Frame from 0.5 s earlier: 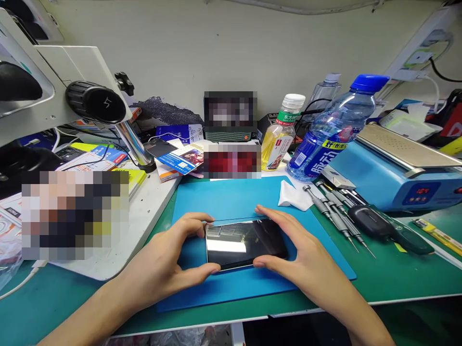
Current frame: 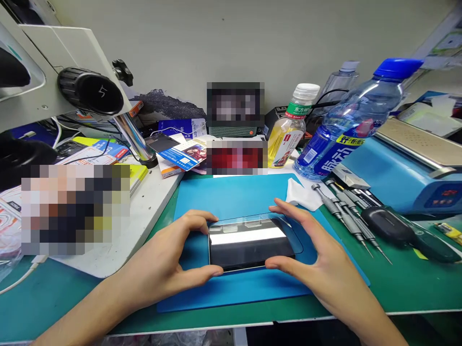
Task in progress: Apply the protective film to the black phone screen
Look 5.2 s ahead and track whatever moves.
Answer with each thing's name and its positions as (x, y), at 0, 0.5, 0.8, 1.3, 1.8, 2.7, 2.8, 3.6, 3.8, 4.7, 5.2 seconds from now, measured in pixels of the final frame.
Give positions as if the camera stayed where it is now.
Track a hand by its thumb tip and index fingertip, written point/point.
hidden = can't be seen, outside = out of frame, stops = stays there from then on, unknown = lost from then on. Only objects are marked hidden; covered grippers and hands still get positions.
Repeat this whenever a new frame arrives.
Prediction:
left hand: (214, 264)/(207, 235) (213, 269)/(215, 226) (217, 272)/(219, 224) (213, 269)/(220, 222) (214, 268)/(220, 220) (220, 277)/(217, 219) (214, 257)/(209, 232) (192, 244)/(210, 239) (193, 246)/(211, 241) (221, 269)/(211, 242) (221, 266)/(211, 245)
right hand: (265, 250)/(276, 201) (264, 248)/(271, 204) (263, 250)/(269, 207) (261, 251)/(265, 209) stops

